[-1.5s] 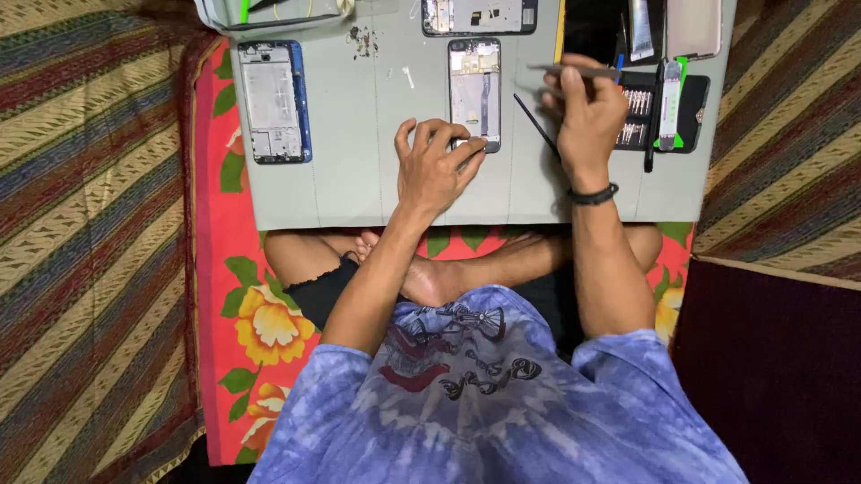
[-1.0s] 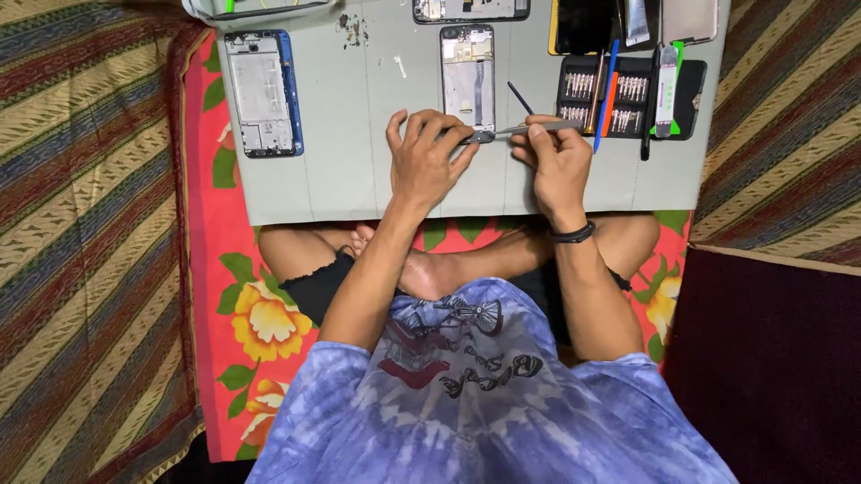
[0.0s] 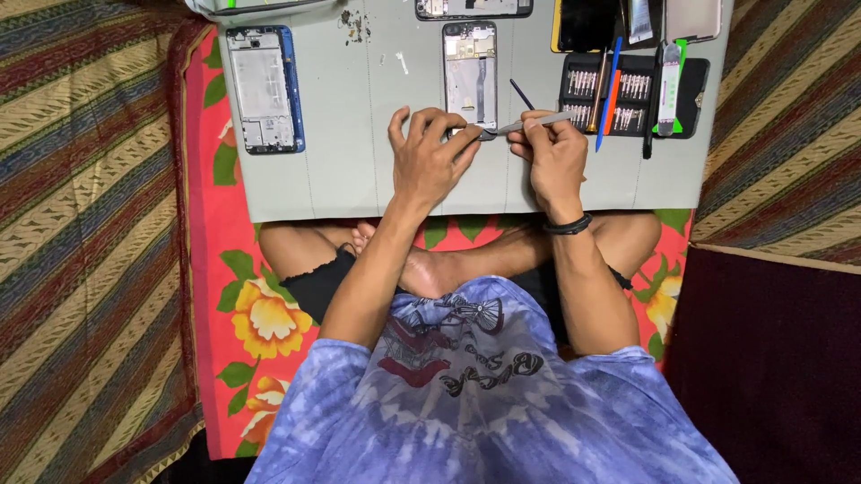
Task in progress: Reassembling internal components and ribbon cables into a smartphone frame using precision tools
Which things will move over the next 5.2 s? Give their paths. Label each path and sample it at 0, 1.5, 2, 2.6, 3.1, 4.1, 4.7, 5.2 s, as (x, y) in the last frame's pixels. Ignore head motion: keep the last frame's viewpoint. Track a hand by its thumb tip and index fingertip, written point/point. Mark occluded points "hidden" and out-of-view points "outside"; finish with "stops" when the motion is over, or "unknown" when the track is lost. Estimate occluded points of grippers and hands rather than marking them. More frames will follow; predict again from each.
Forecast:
curved metal tweezers: (530, 124) (541, 120) (529, 136) (524, 135) (523, 135) (523, 137) (514, 129) (513, 128)
right hand: (531, 125)/(524, 119) (543, 120)/(536, 113) (527, 135)/(523, 128) (520, 134)/(516, 128) (519, 135)/(515, 130) (520, 135)/(515, 129) (511, 128)/(505, 122) (511, 127)/(506, 120)

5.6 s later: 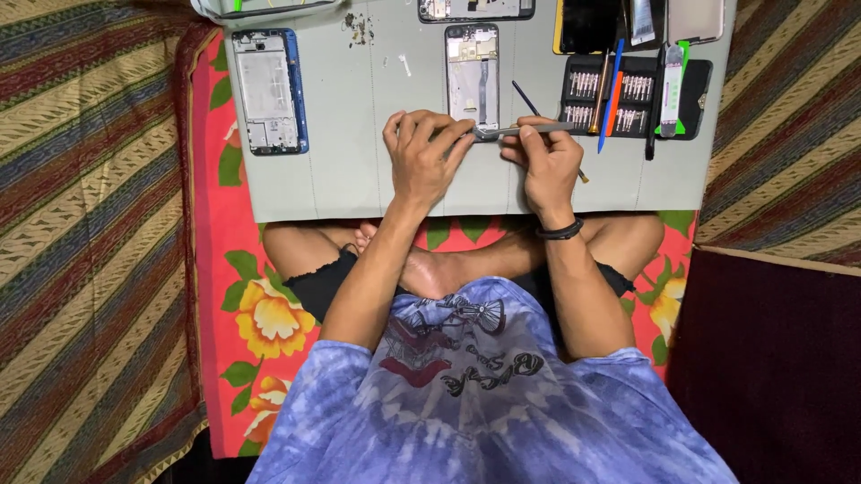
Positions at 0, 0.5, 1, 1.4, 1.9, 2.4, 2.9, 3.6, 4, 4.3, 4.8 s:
curved metal tweezers: (530, 129) (531, 131) (526, 133) (526, 134) (526, 133) (539, 129) (528, 124) (528, 122) (529, 123) (529, 122) (555, 68)
right hand: (526, 131)/(519, 125) (526, 132)/(518, 126) (523, 135)/(516, 130) (524, 136)/(517, 129) (523, 135)/(516, 130) (538, 130)/(531, 124) (528, 125)/(523, 118) (527, 124)/(521, 117) (527, 124)/(522, 117) (530, 124)/(524, 117) (547, 70)/(549, 54)

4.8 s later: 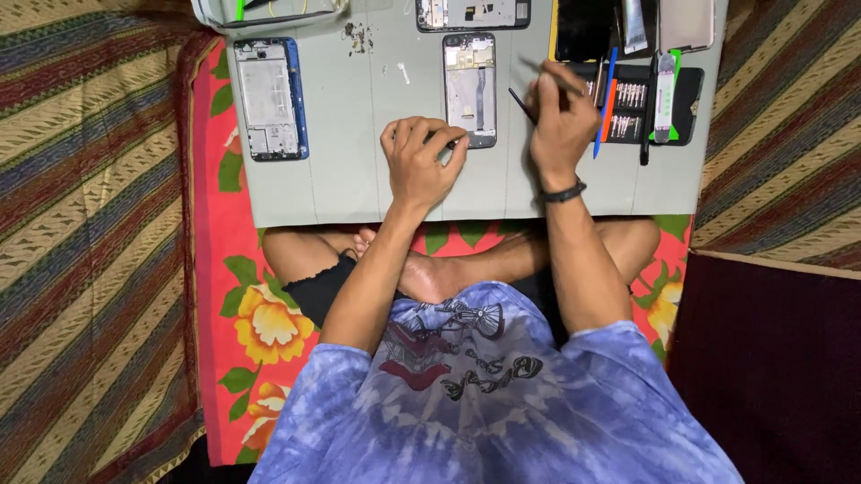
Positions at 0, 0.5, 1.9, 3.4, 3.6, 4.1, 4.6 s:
curved metal tweezers: (552, 77) (533, 27) (541, 25) (535, 27) (535, 27) (555, 35) (536, 120)
right hand: (544, 79)/(546, 64) (527, 28)/(528, 15) (537, 27)/(535, 13) (531, 31)/(529, 17) (532, 30)/(529, 17) (549, 38)/(543, 35) (529, 121)/(520, 116)

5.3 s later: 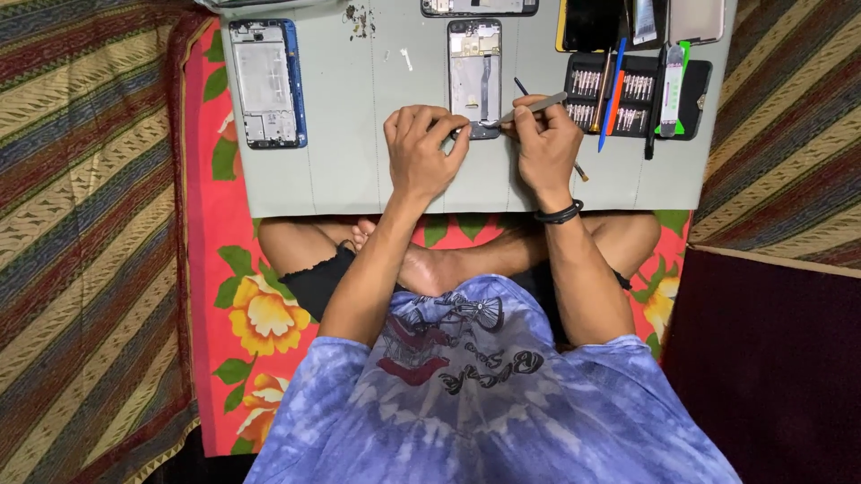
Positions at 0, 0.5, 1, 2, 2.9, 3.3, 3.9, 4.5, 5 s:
curved metal tweezers: (530, 109) (529, 109) (529, 109) (533, 108) (596, 86) (545, 71) (533, 73) stops
gold precision screwdriver: (601, 91) (601, 91) (601, 91) (601, 91) (601, 91) (601, 91) (623, 74) (624, 72) (531, 121)
right hand: (521, 110)/(516, 104) (522, 111)/(516, 105) (522, 110)/(516, 105) (523, 109)/(518, 104) (587, 84)/(584, 76) (554, 87)/(556, 72) (601, 94)/(622, 82) (625, 90)/(619, 78) (530, 115)/(519, 107)

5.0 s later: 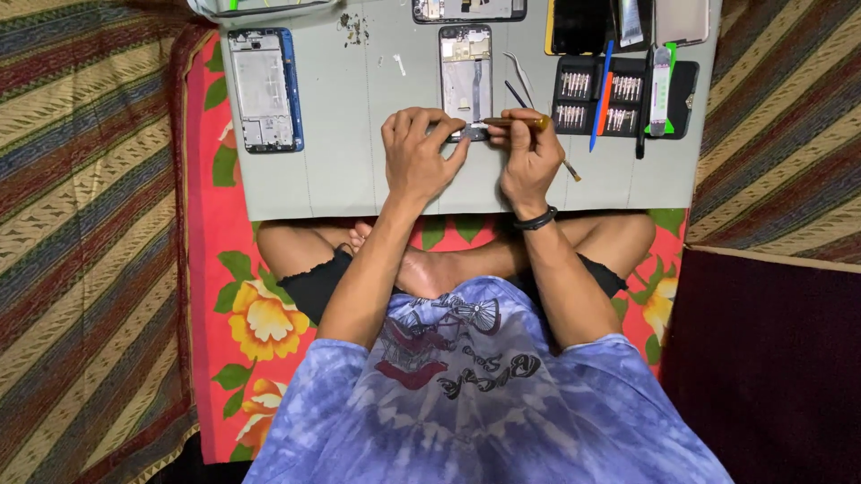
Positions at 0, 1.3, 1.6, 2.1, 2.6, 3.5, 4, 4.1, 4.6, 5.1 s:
gold precision screwdriver: (517, 122) (500, 122) (491, 117) (470, 113) (486, 113) (473, 116) (467, 126) (465, 122) (466, 122) hidden
left hand: (467, 133)/(461, 126) (471, 138)/(462, 129) (470, 136)/(464, 128) (467, 125)/(462, 119) (451, 120)/(458, 109) (469, 127)/(467, 116) (473, 127)/(473, 120) (450, 125)/(465, 107) (459, 127)/(463, 115) (465, 143)/(460, 125)
right hand: (520, 120)/(509, 112) (499, 122)/(493, 120) (480, 114)/(489, 116) (467, 106)/(489, 112) (485, 103)/(496, 106) (471, 111)/(491, 116) (486, 115)/(499, 110) (482, 111)/(495, 106) (481, 109)/(504, 101) (489, 101)/(502, 101)

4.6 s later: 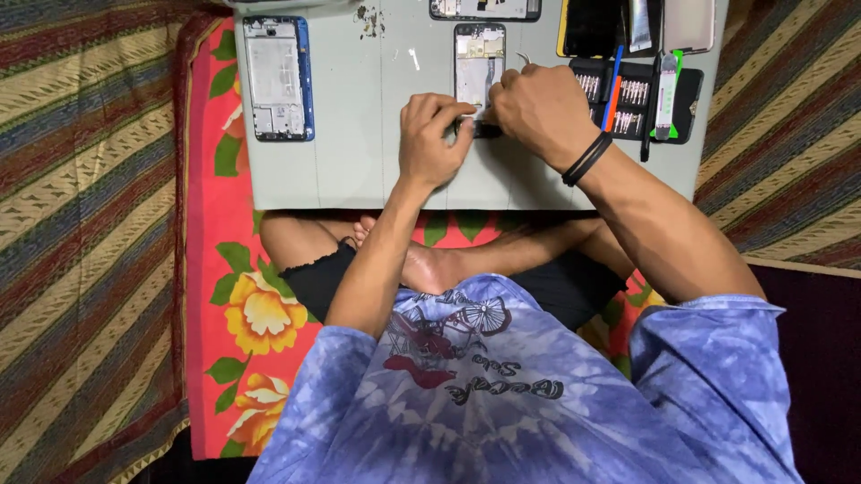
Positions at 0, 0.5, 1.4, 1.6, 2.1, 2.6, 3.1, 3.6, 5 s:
gold precision screwdriver: (487, 110) hidden hidden hidden hidden hidden hidden (497, 114) (518, 133)
left hand: (469, 123)/(474, 111) (474, 140)/(470, 121) stops
right hand: (492, 106)/(514, 99) (500, 98)/(512, 100) (500, 100)/(509, 98) (501, 113)/(515, 106) (503, 102)/(517, 108) (498, 102)/(506, 101) (501, 100)/(508, 102) (507, 112)/(519, 102) (515, 138)/(519, 135)

